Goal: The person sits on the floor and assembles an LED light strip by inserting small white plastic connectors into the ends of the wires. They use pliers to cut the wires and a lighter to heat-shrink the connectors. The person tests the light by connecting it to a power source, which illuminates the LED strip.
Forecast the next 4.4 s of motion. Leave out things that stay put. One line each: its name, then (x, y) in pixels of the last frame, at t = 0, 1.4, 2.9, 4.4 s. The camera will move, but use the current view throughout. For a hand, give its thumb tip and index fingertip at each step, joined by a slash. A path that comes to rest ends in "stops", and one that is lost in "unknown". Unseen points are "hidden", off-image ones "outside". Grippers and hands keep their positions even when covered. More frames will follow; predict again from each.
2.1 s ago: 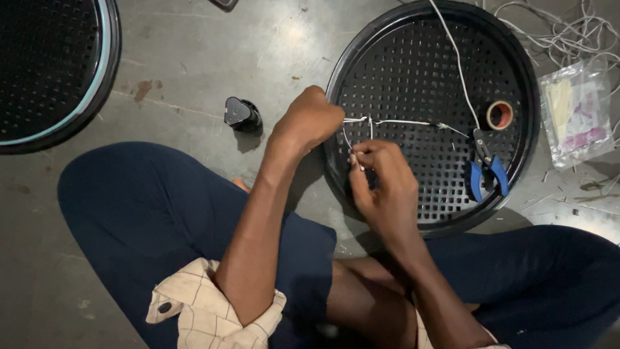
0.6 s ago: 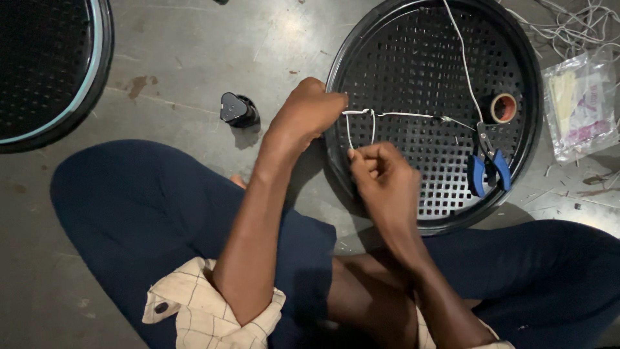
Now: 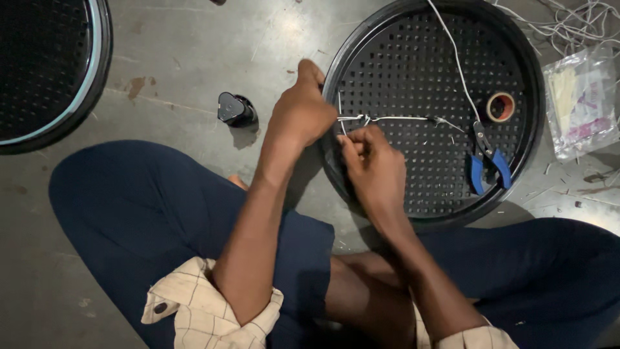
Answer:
white lead wire: (370, 119) (393, 120) (405, 119) (398, 116)
thin white zip tie: (343, 126) (351, 119) (356, 120) (352, 116)
left hand: (327, 107)/(320, 77) (348, 109)/(348, 96) (347, 111)/(353, 105) (344, 106)/(348, 105)
right hand: (344, 138)/(353, 139) (355, 128)/(355, 116) (356, 127)/(365, 115) (354, 124)/(357, 119)

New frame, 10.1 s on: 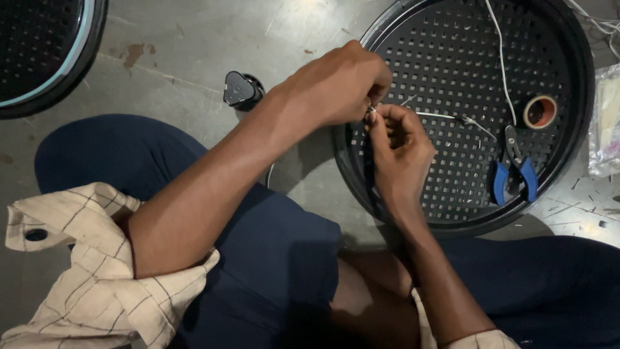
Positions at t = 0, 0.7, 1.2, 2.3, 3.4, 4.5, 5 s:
white lead wire: (421, 113) (418, 113) (418, 114) (419, 114) (418, 109) (381, 106) (366, 106)
left hand: (368, 98)/(372, 94) (371, 106)/(379, 81) (367, 106)/(379, 86) (370, 104)/(378, 90) (367, 101)/(370, 94) (350, 96)/(364, 82) (351, 92)/(357, 85)
right hand: (376, 118)/(376, 110) (371, 117)/(376, 110) (371, 116)/(375, 113) (371, 115)/(374, 111) (378, 111)/(378, 109) (376, 126)/(385, 88) (373, 127)/(371, 107)

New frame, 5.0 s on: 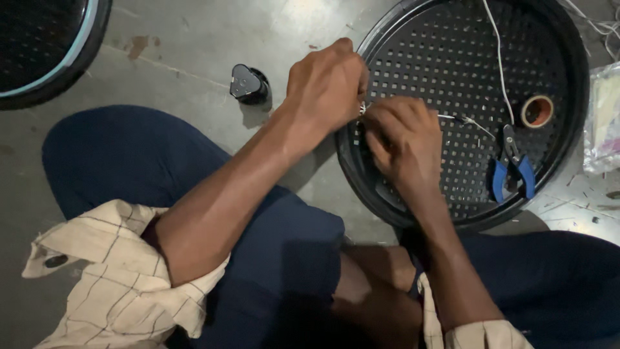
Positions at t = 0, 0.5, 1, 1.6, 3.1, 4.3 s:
white lead wire: (364, 110) (361, 106) (371, 109) (382, 113) (404, 110) (404, 110)
thin white zip tie: (362, 110) (362, 106) (371, 109) (384, 113) stops
left hand: (349, 96)/(355, 89) (349, 90)/(351, 80) (358, 92)/(350, 83) (348, 77)/(340, 64) (367, 82)/(351, 86) (372, 83)/(355, 107)
right hand: (371, 131)/(370, 112) (379, 116)/(376, 106) (378, 107)/(374, 98) (426, 124)/(429, 128) (359, 194)/(369, 150) (362, 191)/(369, 148)

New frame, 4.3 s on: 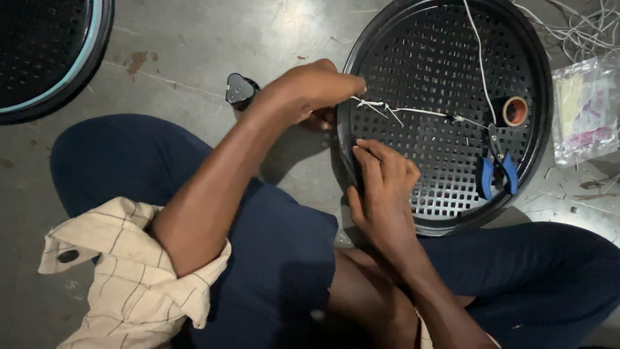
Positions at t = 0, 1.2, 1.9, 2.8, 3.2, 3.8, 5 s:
blue-handled cutting pliers: (497, 156) (497, 156) (523, 154) (364, 137) (362, 137) (393, 154) (411, 145)
round black perforated tray: (445, 112) (460, 125) stops
left hand: (361, 86)/(345, 109) (356, 89)/(331, 73) (361, 100)/(366, 92) (363, 93)/(366, 91) (364, 92)/(368, 89) (371, 83)/(388, 27) (399, 72)/(407, 32)
right hand: (353, 192)/(359, 149) (459, 159)/(486, 141) (503, 152)/(520, 146) (373, 126)/(357, 139) (375, 125)/(363, 135) (394, 148)/(380, 162) (411, 137)/(397, 149)

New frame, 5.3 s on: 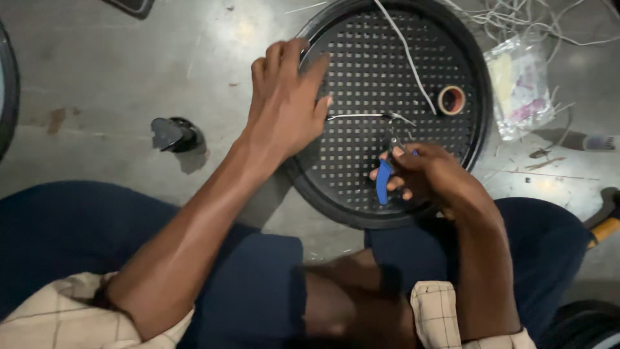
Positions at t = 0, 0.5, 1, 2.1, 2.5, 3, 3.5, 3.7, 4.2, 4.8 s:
blue-handled cutting pliers: (392, 160) (391, 143) (424, 138) (415, 112) (305, 153) (453, 177) (428, 137) (430, 132) (502, 135) (367, 154)
loose length of white wire: (405, 47) (405, 47) (405, 47) (384, 46) (260, 10) outside (186, 7) (186, 7) (186, 7) hidden
white lead wire: (337, 116) (337, 116) (337, 116) (337, 116) (337, 116) (337, 116) (311, 167) (312, 154) (317, 147) (315, 140)
left hand: (326, 100)/(327, 57) (324, 113)/(321, 88) (324, 106)/(323, 83) (318, 63)/(305, 63) (252, 19)/(258, 5) (278, 27)/outside (309, 112)/(297, 104) (296, 118)/(281, 100) (298, 135)/(290, 151) (312, 114)/(312, 118)
right hand: (394, 146)/(381, 163) (404, 132)/(388, 141) (430, 116)/(415, 125) (396, 114)/(402, 109) (296, 159)/(301, 147) (435, 177)/(445, 170) (424, 146)/(434, 132) (422, 144)/(434, 137) (490, 124)/(494, 124) (360, 155)/(342, 170)

